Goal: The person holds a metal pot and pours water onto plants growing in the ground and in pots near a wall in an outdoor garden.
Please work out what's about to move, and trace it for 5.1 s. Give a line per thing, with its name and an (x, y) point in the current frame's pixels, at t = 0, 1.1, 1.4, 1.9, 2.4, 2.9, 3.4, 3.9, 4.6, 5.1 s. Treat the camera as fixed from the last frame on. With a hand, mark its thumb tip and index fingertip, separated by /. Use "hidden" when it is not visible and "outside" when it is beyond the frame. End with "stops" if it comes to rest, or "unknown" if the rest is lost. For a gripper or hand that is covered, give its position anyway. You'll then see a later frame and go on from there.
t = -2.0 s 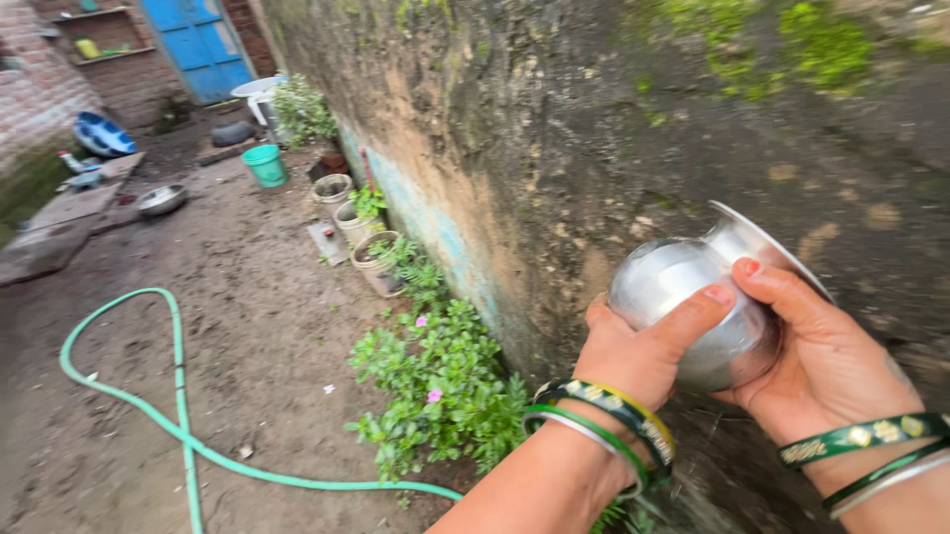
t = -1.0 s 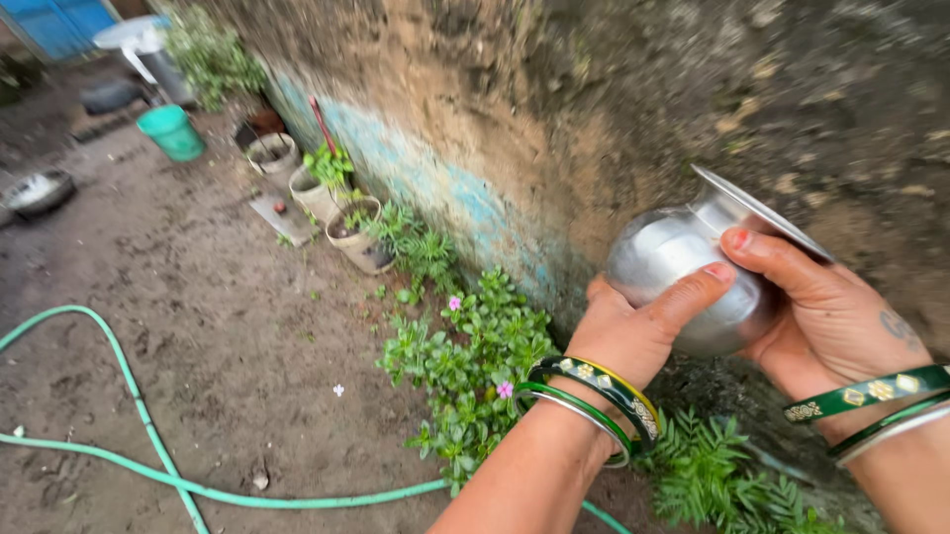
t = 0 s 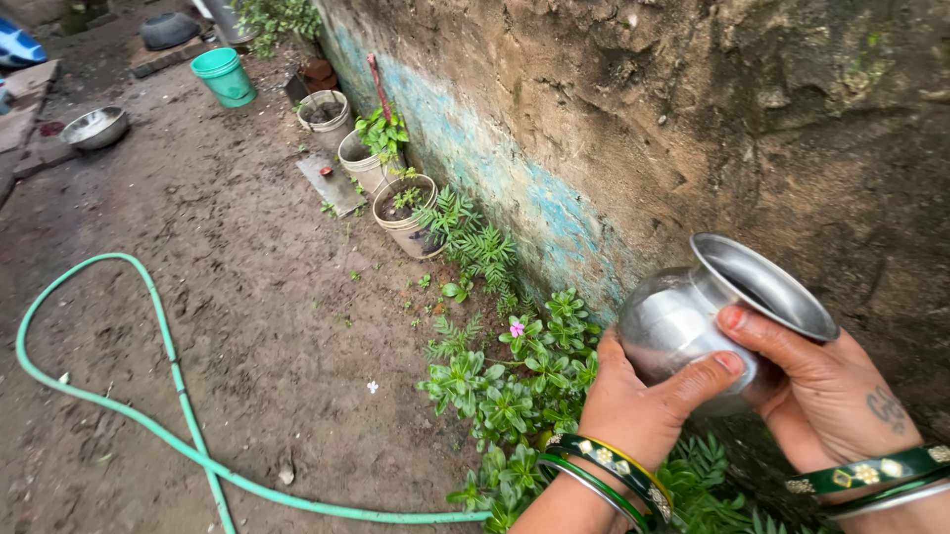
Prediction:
small steel pot: (712, 323) (610, 202) (596, 169) (556, 132) (523, 89) (483, 85) (477, 53) (461, 47) (430, 85) (411, 84)
left hand: (729, 361)/(657, 318) (596, 236)/(580, 220) (584, 196)/(563, 193) (547, 154)/(483, 143) (493, 106)/(489, 129) (436, 91)/(475, 107) (431, 18)/(460, 60) (417, 13)/(459, 41) (415, 59)/(427, 90) (397, 61)/(417, 89)
right hand: (735, 318)/(729, 291) (626, 188)/(640, 165) (630, 145)/(636, 141) (592, 102)/(598, 101) (539, 72)/(554, 68) (507, 70)/(522, 56) (512, 35)/(520, 39) (489, 39)/(504, 50) (448, 64)/(464, 78) (420, 65)/(439, 77)

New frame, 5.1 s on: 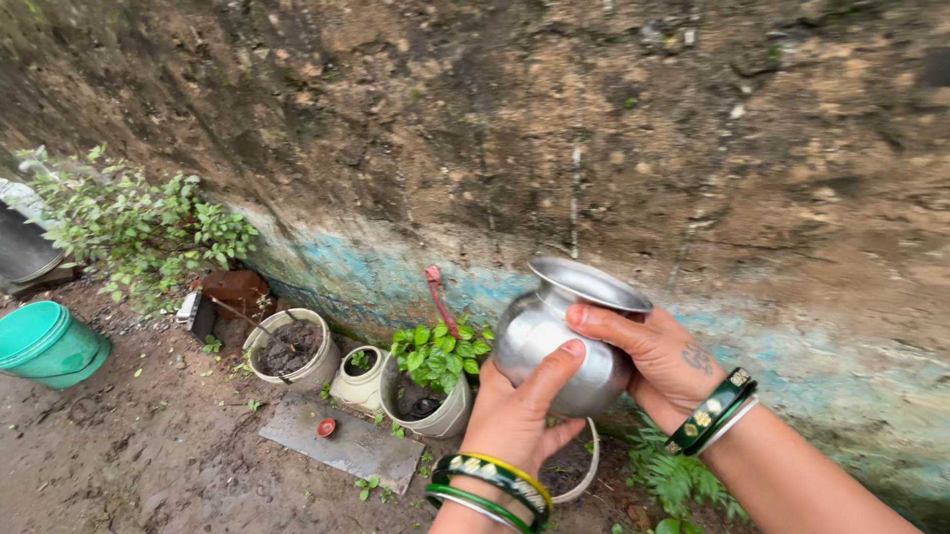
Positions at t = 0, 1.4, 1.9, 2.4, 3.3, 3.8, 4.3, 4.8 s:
small steel pot: (567, 341) outside outside hidden hidden hidden hidden hidden
left hand: (571, 339)/(547, 333) outside outside outside unknown
right hand: (580, 314)/(567, 299) outside unknown

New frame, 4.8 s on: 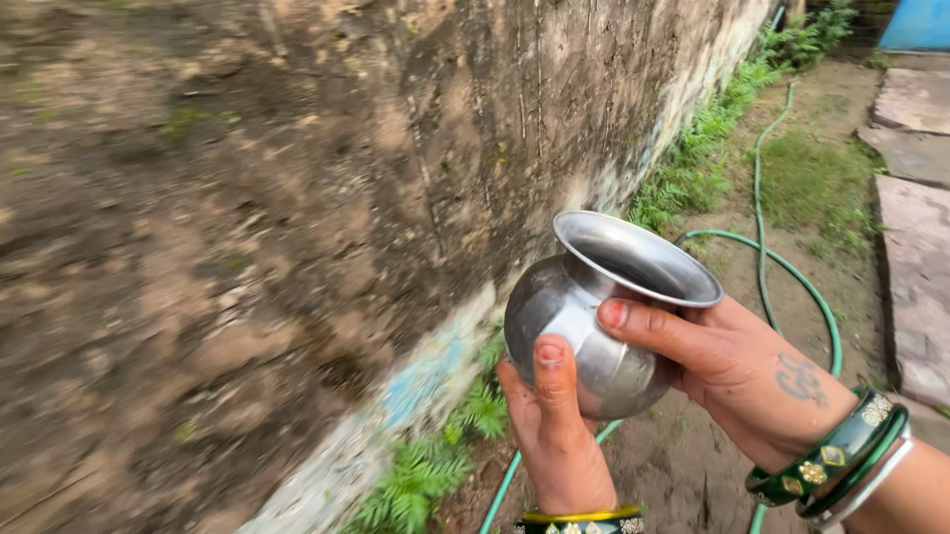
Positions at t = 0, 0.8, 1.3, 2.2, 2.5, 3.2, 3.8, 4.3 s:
small steel pot: (601, 317) (636, 211) (642, 204) (605, 201) (594, 218) (569, 205) (547, 197) (533, 211)
left hand: (539, 351)/(538, 314) (593, 232)/(549, 247) (586, 238)/(585, 229) (637, 187)/(567, 205) (642, 191)/(564, 215) (635, 196)/(544, 219) (604, 194)/(516, 215) (559, 212)/(504, 232)
right hand: (617, 311)/(594, 269) (667, 209)/(635, 204) (667, 203)/(617, 169) (601, 197)/(573, 200) (592, 218)/(569, 210) (600, 217)/(549, 187) (572, 191)/(534, 164) (542, 198)/(512, 181)

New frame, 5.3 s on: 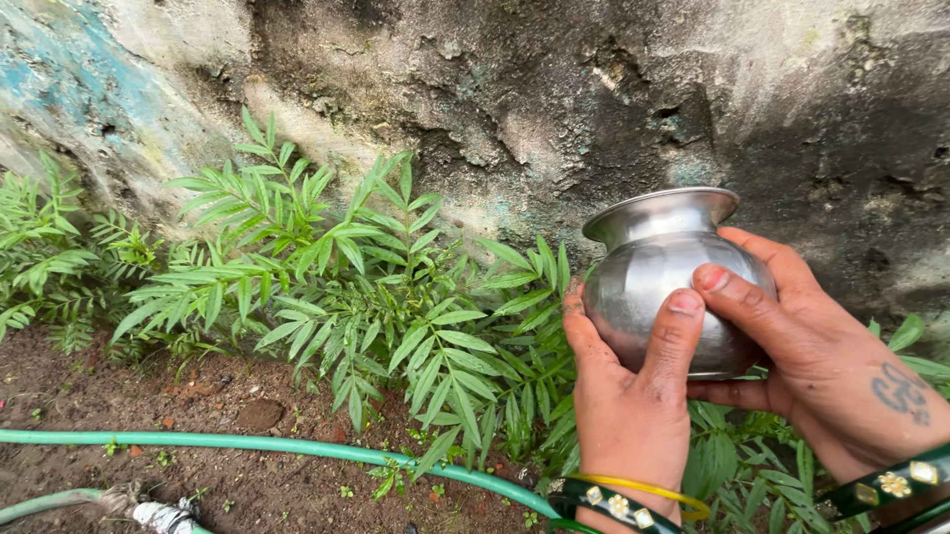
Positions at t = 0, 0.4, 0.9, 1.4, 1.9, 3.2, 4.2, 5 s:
small steel pot: (675, 285) (663, 278) (622, 259) (634, 268) (636, 277) (738, 250) (751, 281) (768, 281)
left hand: (685, 297)/(602, 265) (667, 297)/(579, 259) (600, 265)/(550, 247) (621, 268)/(551, 244) (638, 276)/(558, 245) (754, 278)/(641, 181) (826, 319)/(696, 211) (773, 308)/(744, 228)
right hand: (714, 268)/(724, 242) (702, 280)/(730, 235) (639, 249)/(667, 215) (669, 262)/(702, 238) (674, 272)/(681, 261) (775, 253)/(742, 246) (804, 266)/(797, 261) (809, 288)/(804, 278)

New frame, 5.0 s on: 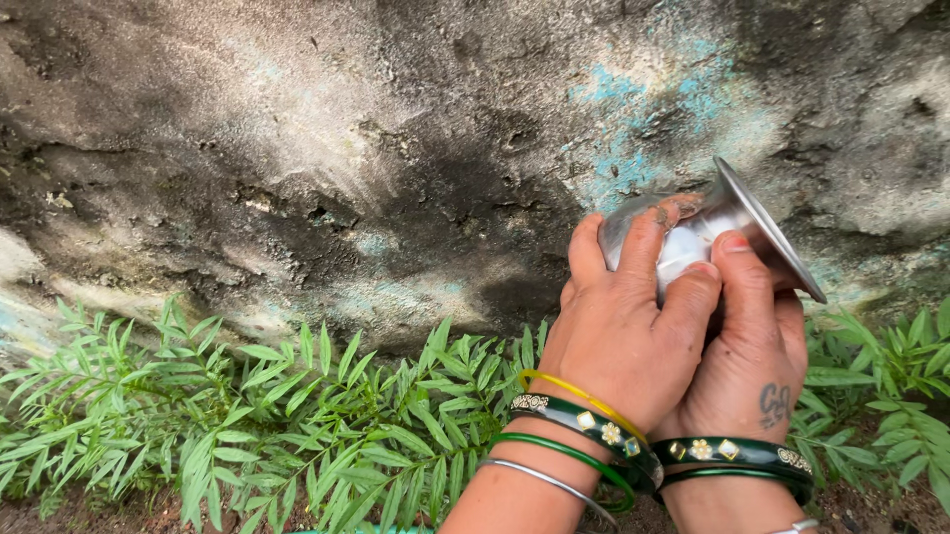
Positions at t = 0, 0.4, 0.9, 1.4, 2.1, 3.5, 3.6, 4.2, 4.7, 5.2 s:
small steel pot: (701, 249) (704, 246) (701, 240) (684, 236) (695, 240) (625, 266) (624, 266) (601, 258) (590, 267) (581, 272)
left hand: (706, 275)/(670, 203) (702, 280)/(667, 204) (702, 280)/(654, 211) (698, 268)/(670, 197) (708, 278)/(676, 204) (640, 310)/(530, 245) (638, 310)/(533, 244) (622, 311)/(535, 239) (593, 330)/(523, 251) (584, 351)/(519, 270)
right hand: (739, 246)/(735, 237) (727, 243)/(747, 236) (720, 238)/(744, 223) (723, 236)/(711, 234) (734, 238)/(740, 224) (682, 271)/(668, 261) (684, 265)/(666, 260) (677, 249)/(654, 246) (642, 260)/(634, 251) (628, 247)/(611, 238)

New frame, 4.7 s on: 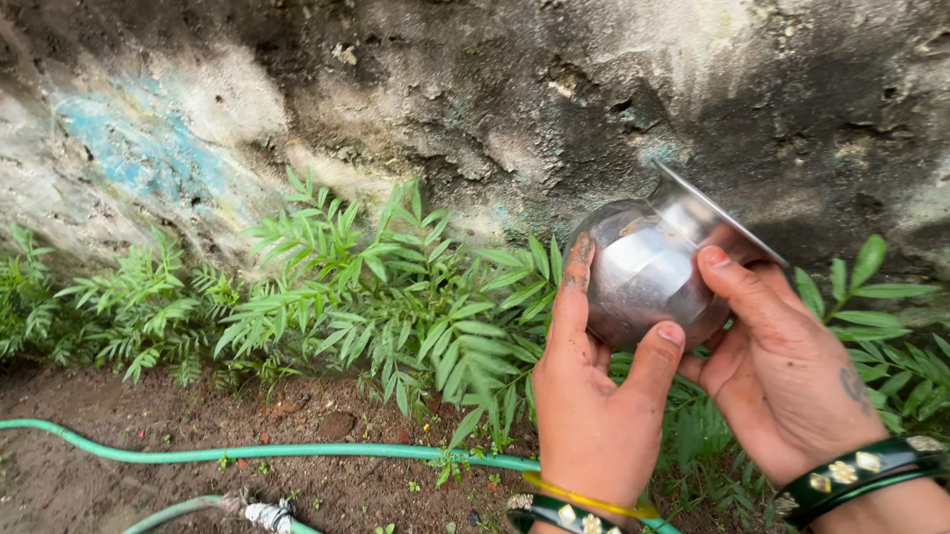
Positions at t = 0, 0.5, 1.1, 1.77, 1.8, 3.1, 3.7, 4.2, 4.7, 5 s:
small steel pot: (663, 264) (650, 269) (657, 279) (661, 277) (663, 278) (725, 291) (738, 294) (724, 302) (731, 308) (734, 305)
left hand: (673, 330)/(591, 246) (653, 351)/(583, 265) (671, 348)/(601, 257) (681, 342)/(614, 255) (685, 342)/(612, 256) (739, 365)/(653, 272) (757, 371)/(659, 278) (736, 363)/(641, 277) (753, 378)/(663, 287) (752, 388)/(661, 295)
right hand: (720, 258)/(707, 249) (704, 244)/(680, 235) (698, 265)/(677, 256) (700, 258)/(677, 248) (698, 259)/(680, 250) (768, 272)/(731, 261) (779, 280)/(750, 272) (757, 290)/(735, 275) (772, 299)/(740, 290) (778, 292)/(742, 284)

